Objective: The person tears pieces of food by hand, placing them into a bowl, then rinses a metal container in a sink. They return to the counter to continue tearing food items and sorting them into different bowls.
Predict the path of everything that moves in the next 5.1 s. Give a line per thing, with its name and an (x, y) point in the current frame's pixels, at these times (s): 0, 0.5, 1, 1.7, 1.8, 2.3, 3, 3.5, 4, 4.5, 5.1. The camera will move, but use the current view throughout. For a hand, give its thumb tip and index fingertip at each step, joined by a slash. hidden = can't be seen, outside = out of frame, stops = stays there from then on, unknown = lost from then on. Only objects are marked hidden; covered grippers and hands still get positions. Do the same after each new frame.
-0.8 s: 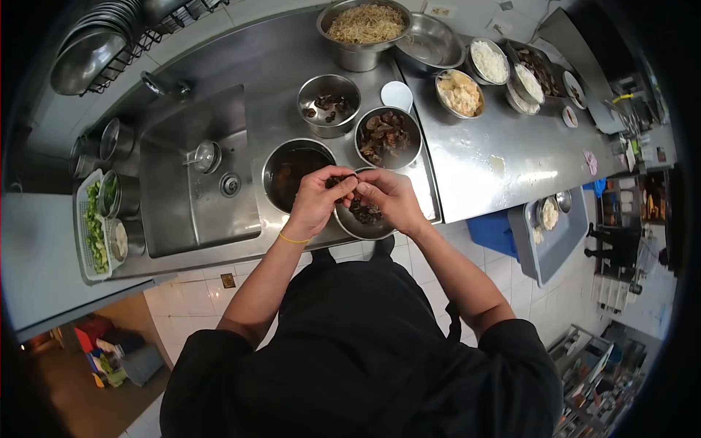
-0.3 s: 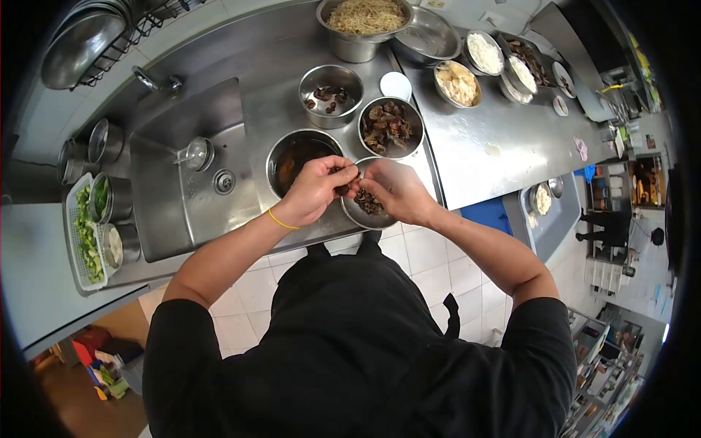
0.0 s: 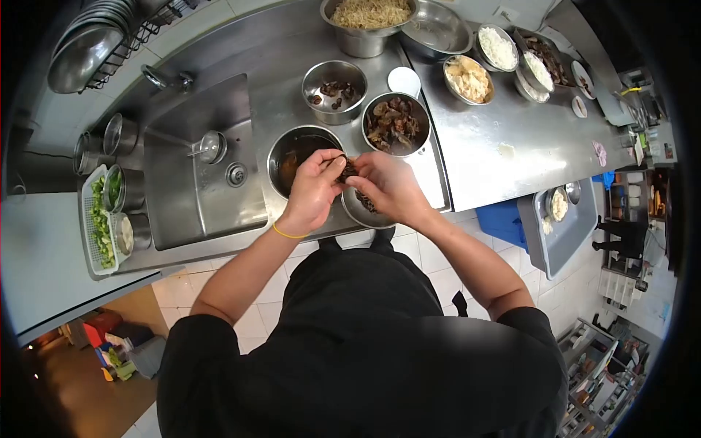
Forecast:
small dark piece of cooked meat: (347, 170) (357, 172) (362, 170) (371, 153) (371, 145) (384, 135) (378, 177) hidden hidden hidden hidden
left hand: (340, 155)/(344, 152) (351, 166)/(351, 159) (361, 166)/(358, 157) (381, 155)/(378, 148) (384, 147)/(382, 140) (390, 139)/(390, 131) (379, 167)/(380, 164) (331, 79)/(330, 67) (295, 163)/(295, 162) (282, 154)/(284, 141) (288, 151)/(288, 149)
right hand: (355, 178)/(359, 168) (368, 167)/(370, 165) (373, 175)/(372, 168) (393, 150)/(392, 155) (400, 143)/(398, 149) (403, 142)/(407, 141) (386, 171)/(386, 175) (391, 193)/(390, 187) (329, 174)/(324, 171) (323, 179)/(316, 175) (322, 156)/(316, 141)

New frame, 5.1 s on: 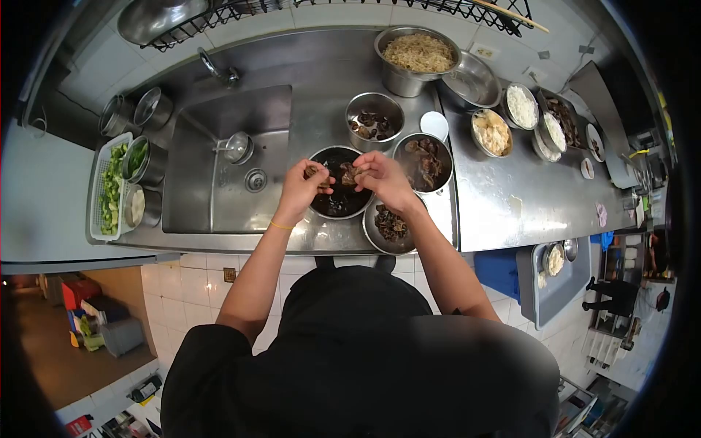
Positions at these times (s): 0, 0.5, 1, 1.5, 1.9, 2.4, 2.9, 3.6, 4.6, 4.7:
brown chunk of cooked meat: (314, 173) (343, 183) (356, 189) (366, 185) (369, 189) (367, 190) (378, 195) (393, 194) stops
left hand: (325, 166)/(325, 164) (345, 165)/(347, 163) (357, 169)/(364, 166) (361, 169)/(368, 166) (371, 174)/(375, 170) (362, 177)/(367, 171) (378, 181)/(382, 181) (403, 190)/(405, 187) (391, 187)/(394, 186) (393, 188)/(396, 186)
right hand: (357, 177)/(354, 162) (361, 178)/(358, 168) (368, 181)/(374, 169) (380, 181)/(382, 170) (382, 177)/(384, 172) (402, 199)/(403, 194) (388, 190)/(388, 191) (412, 194)/(408, 189) (407, 194)/(409, 186) (397, 197)/(401, 189)

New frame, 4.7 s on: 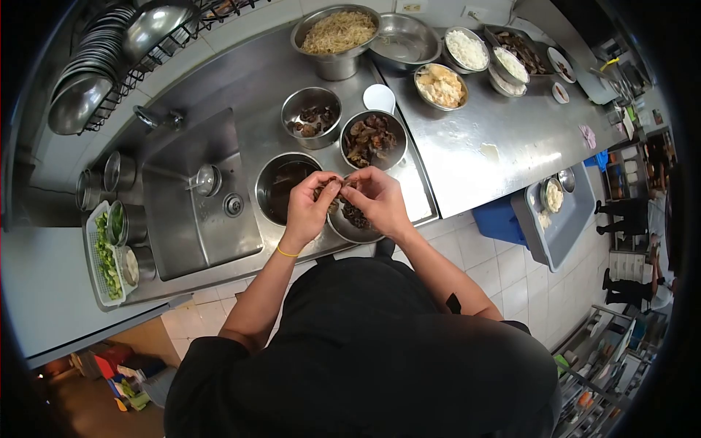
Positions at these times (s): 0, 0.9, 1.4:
right hand: (344, 188)/(347, 178) (352, 173)/(342, 181) (349, 175)/(346, 182)

